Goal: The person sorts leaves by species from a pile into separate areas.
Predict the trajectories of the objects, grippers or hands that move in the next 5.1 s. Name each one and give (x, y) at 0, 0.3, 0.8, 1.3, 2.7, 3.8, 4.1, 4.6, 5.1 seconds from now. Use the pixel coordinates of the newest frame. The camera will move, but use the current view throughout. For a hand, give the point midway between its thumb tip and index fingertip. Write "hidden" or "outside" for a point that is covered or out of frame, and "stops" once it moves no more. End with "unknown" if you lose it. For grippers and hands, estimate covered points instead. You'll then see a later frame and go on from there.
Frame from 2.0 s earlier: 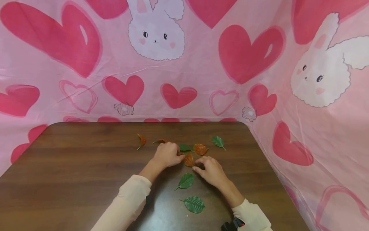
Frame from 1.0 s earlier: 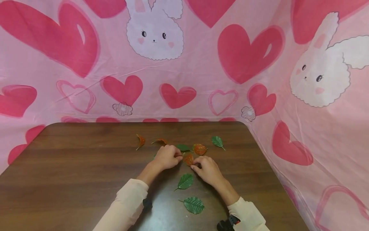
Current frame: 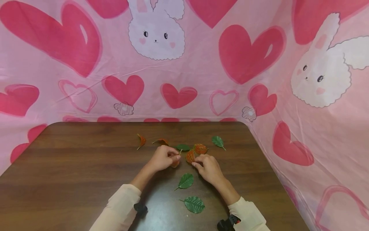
orange leaf: (190, 157) (190, 156) (189, 155) (188, 153) (176, 146) (151, 138) (142, 138) (129, 140) (125, 145)
orange leaf: (176, 162) (176, 160) (176, 158) (173, 156) (156, 140) (120, 137) (118, 139) (115, 140) (114, 142)
left hand: (180, 158) (177, 156) (175, 159) (169, 158) (153, 149) (118, 144) (115, 147) (112, 148) (112, 148)
right hand: (193, 166) (192, 165) (191, 165) (191, 163) (179, 154) (154, 146) (146, 146) (132, 145) (128, 150)

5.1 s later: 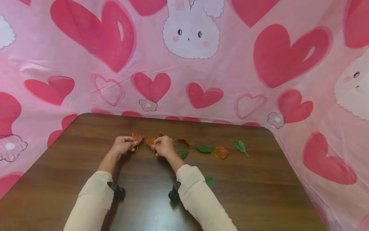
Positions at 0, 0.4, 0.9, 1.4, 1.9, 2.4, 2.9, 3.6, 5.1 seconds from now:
left hand: (135, 143) (136, 142) (135, 141) (136, 140) (136, 142) (136, 145) (153, 142) (178, 141) (179, 141)
right hand: (151, 147) (148, 148) (146, 143) (145, 141) (145, 143) (152, 145) (187, 139) (221, 141) (227, 158)

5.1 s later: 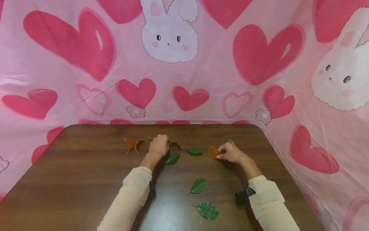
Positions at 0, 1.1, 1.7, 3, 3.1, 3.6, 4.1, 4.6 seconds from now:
orange leaf: (175, 145) (177, 143) (177, 140) (170, 135) (168, 135) (162, 134) (148, 134) (131, 135)
orange leaf: (213, 152) (214, 150) (213, 148) (197, 137) (196, 137) (189, 137) (180, 137) (175, 138)
left hand: (169, 145) (174, 147) (174, 146) (167, 143) (166, 143) (159, 142) (147, 142) (128, 141)
right hand: (217, 158) (216, 156) (215, 154) (200, 144) (198, 144) (191, 143) (182, 142) (176, 142)

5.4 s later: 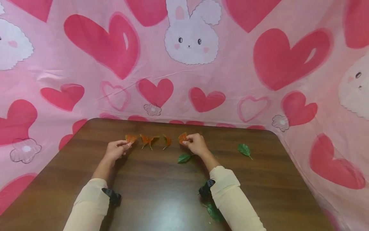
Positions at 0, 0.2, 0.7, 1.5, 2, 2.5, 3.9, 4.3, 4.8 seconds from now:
left hand: (129, 145) (129, 146) (130, 145) (129, 146) (129, 147) (126, 145) (168, 149) (187, 154) (192, 158)
right hand: (183, 142) (182, 143) (178, 144) (176, 144) (176, 146) (182, 145) (217, 151) (216, 155) (213, 155)

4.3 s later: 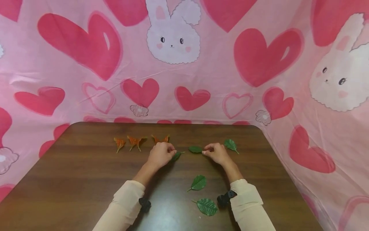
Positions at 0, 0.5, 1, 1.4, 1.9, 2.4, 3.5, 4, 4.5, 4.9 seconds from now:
green leaf: (195, 150) (194, 150) (195, 150) (196, 150) (197, 149) (197, 149) (202, 143) (210, 143) (214, 143) (220, 144)
green leaf: (176, 157) hidden hidden hidden (177, 152) (181, 152) (188, 150) (191, 148) (194, 146) (199, 146)
left hand: (175, 153) (181, 156) (179, 158) (185, 163) (176, 157) (177, 159) (184, 154) (188, 151) (192, 153) (196, 153)
right hand: (204, 152) (201, 152) (201, 153) (202, 153) (202, 154) (202, 154) (207, 150) (213, 151) (216, 151) (222, 152)

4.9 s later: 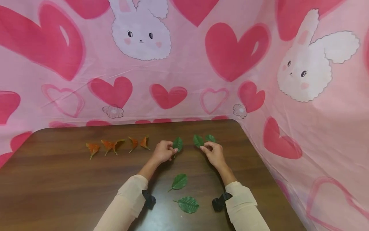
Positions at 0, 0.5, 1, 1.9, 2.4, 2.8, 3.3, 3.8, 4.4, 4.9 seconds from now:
green leaf: (198, 141) (203, 140) (210, 140) (219, 140) stops
green leaf: (178, 144) (182, 144) (186, 143) (196, 144) (199, 142) (199, 141) stops
left hand: (176, 152) (182, 151) (187, 150) (195, 150) (196, 148) (199, 146) (200, 145) (201, 146) (200, 147) (198, 148)
right hand: (202, 148) (207, 147) (213, 146) (223, 146) (226, 144) (227, 143) (225, 143) (225, 142) stops

